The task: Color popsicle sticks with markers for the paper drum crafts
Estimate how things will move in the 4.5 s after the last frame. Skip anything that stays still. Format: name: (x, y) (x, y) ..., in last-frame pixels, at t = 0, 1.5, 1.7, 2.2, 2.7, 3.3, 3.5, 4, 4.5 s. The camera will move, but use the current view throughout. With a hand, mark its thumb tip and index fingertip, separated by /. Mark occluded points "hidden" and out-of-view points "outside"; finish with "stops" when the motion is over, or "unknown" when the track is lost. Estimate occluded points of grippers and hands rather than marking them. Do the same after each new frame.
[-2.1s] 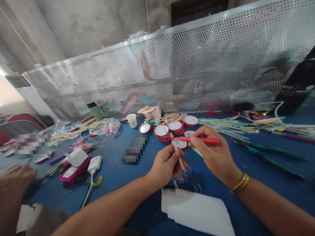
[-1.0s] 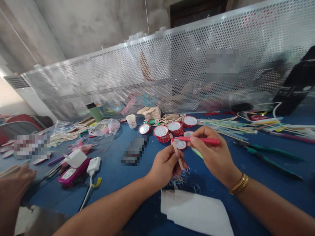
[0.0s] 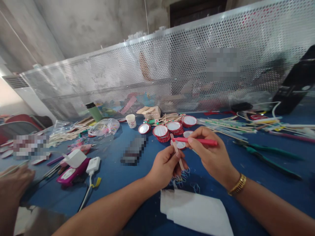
pink marker: (195, 141) (197, 140) (194, 141) (200, 137) (191, 141) (201, 138) (199, 140) (196, 141) (199, 139)
right hand: (190, 138)/(191, 142) (190, 137)/(192, 142) (190, 138)/(192, 143) (192, 132)/(188, 133) (180, 144)/(179, 139) (195, 132)/(189, 132) (193, 134)/(195, 141) stops

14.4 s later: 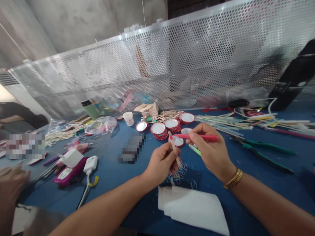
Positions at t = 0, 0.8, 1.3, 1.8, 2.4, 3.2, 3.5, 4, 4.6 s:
pink marker: (196, 137) (195, 137) (194, 138) (192, 139) (192, 139) (199, 134) (202, 137) (197, 138) (193, 139)
left hand: (183, 148)/(179, 154) (183, 148)/(179, 154) (182, 149)/(178, 154) (182, 148)/(178, 153) (182, 148)/(178, 153) (180, 146)/(176, 151) (178, 144)/(175, 149) (180, 146)/(179, 154) (182, 148)/(181, 156)
right hand: (190, 132)/(192, 138) (189, 133)/(191, 140) (189, 134)/(191, 141) (188, 134)/(190, 141) (189, 134)/(191, 141) (192, 130)/(193, 135) (192, 128)/(185, 133) (189, 134)/(191, 141) (186, 135)/(189, 141)

